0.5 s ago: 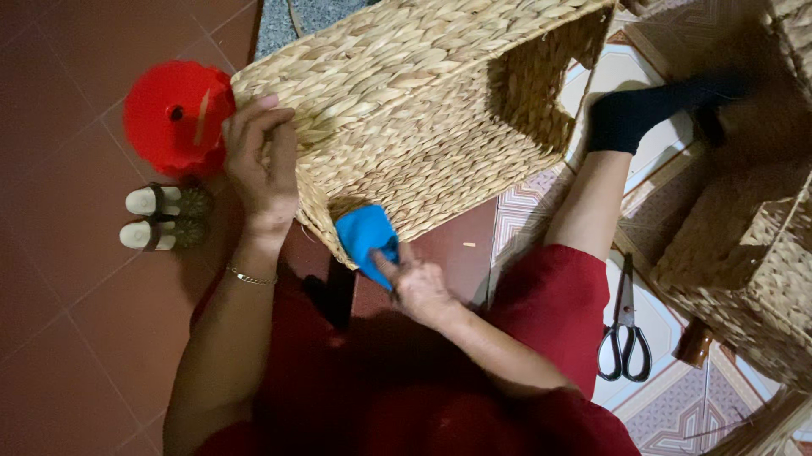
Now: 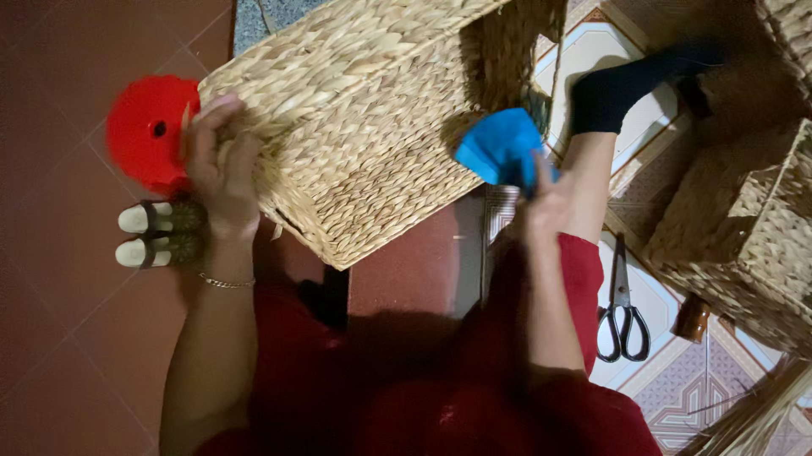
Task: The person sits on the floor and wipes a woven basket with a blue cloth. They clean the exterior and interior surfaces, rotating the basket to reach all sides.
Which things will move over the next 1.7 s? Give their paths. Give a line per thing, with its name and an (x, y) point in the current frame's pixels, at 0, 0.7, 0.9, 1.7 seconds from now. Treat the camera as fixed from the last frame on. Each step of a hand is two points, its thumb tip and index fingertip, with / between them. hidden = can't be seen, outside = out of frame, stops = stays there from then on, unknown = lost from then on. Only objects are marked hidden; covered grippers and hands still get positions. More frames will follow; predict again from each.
blue cloth: (504, 148) (484, 163) (502, 153) (503, 150)
right hand: (515, 191)/(527, 156) (511, 206)/(511, 170) (500, 203)/(507, 166) (510, 198)/(520, 161)

